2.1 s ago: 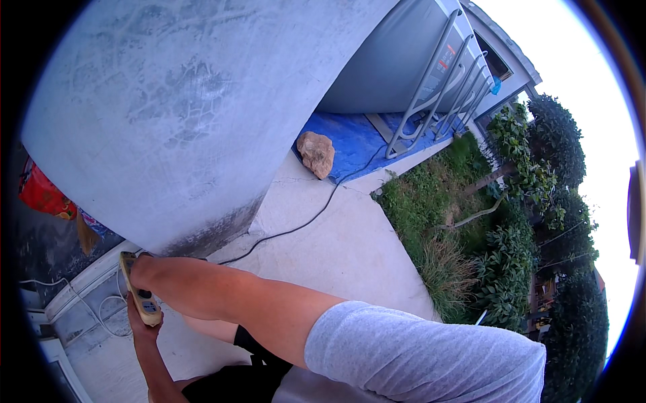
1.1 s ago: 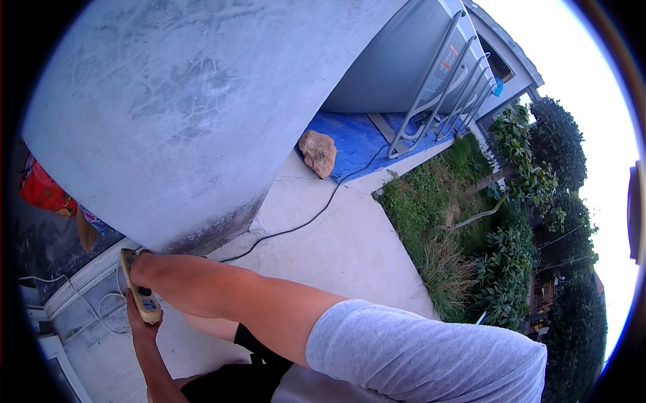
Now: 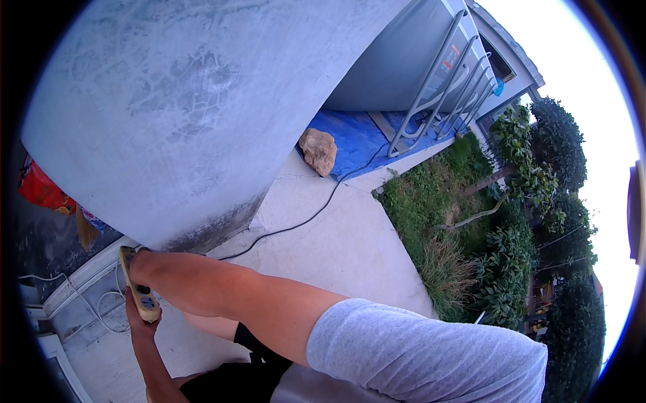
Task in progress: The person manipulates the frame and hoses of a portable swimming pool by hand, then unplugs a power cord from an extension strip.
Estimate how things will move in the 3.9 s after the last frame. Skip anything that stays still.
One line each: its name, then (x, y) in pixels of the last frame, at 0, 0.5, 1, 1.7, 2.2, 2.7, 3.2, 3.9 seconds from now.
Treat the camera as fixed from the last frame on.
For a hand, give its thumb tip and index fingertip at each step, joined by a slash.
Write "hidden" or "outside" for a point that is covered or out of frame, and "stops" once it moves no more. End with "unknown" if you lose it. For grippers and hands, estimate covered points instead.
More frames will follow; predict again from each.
yellow power strip: (139, 284) (139, 283) (140, 277) (142, 281) (141, 283) (141, 284) (132, 296) (136, 286)
black plug with power cord: (143, 288) (144, 288) (145, 282) (150, 283) (150, 284) (151, 283) (134, 302) (142, 290)
left hand: (126, 286)/(142, 289) (127, 287)/(142, 289) (129, 279)/(144, 281) (133, 283)/(149, 282) (132, 284)/(149, 284) (132, 284)/(149, 284) (133, 283)/(140, 275) (125, 288)/(140, 289)
right hand: (142, 281)/(139, 272) (141, 280)/(139, 273) (142, 275)/(141, 266) (157, 270)/(156, 272) (157, 272)/(159, 272) (163, 272)/(160, 274) (144, 277)/(141, 273) (149, 289)/(144, 279)

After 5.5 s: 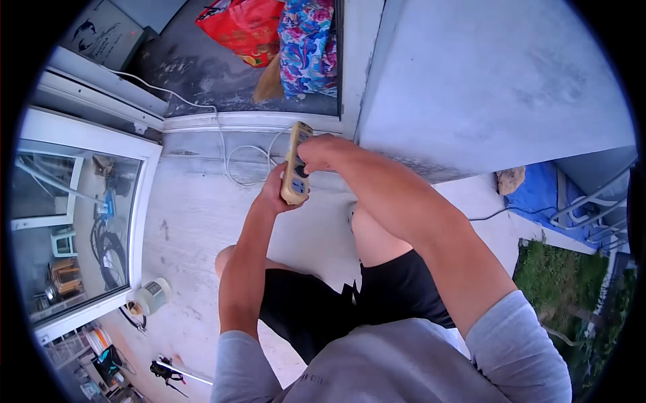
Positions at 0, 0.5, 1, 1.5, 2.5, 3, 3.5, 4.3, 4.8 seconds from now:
yellow power strip: (297, 163) (304, 173) (295, 168) (287, 175) (307, 126) (315, 119) (306, 143) stops
black plug with power cord: (302, 170) (310, 179) (304, 179) (310, 161) (321, 134) (320, 139) (313, 150) (310, 174) (272, 207)
left hand: (286, 162)/(303, 174) (295, 174)/(318, 181) (284, 175)/(305, 176) (282, 180)/(299, 181) (306, 135)/(324, 129) (318, 131)/(337, 139) (294, 232)/(293, 224) (271, 263)/(270, 260) (307, 284)/(308, 284)
right hand: (310, 171)/(316, 166) (322, 179)/(322, 171) (313, 181)/(311, 174) (315, 170)/(314, 164) (330, 142)/(331, 137) (326, 144)/(329, 141) (325, 153)/(328, 156) (311, 182)/(308, 174) (270, 220)/(277, 226)

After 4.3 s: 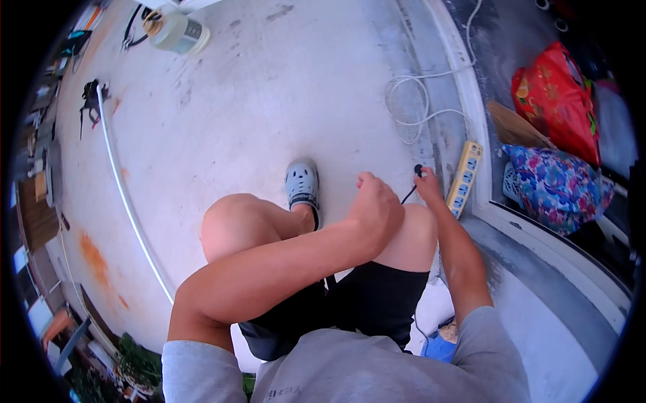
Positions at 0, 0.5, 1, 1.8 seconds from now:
black plug with power cord: (419, 170) (392, 156) (395, 144) hidden
left hand: (371, 216)/(371, 210) (381, 279)/(375, 275) (369, 332)/(368, 331) (96, 246)/(111, 248)
right hand: (414, 177)/(419, 169) (379, 161)/(369, 167) (395, 179)/(360, 179) (45, 126)/(74, 219)

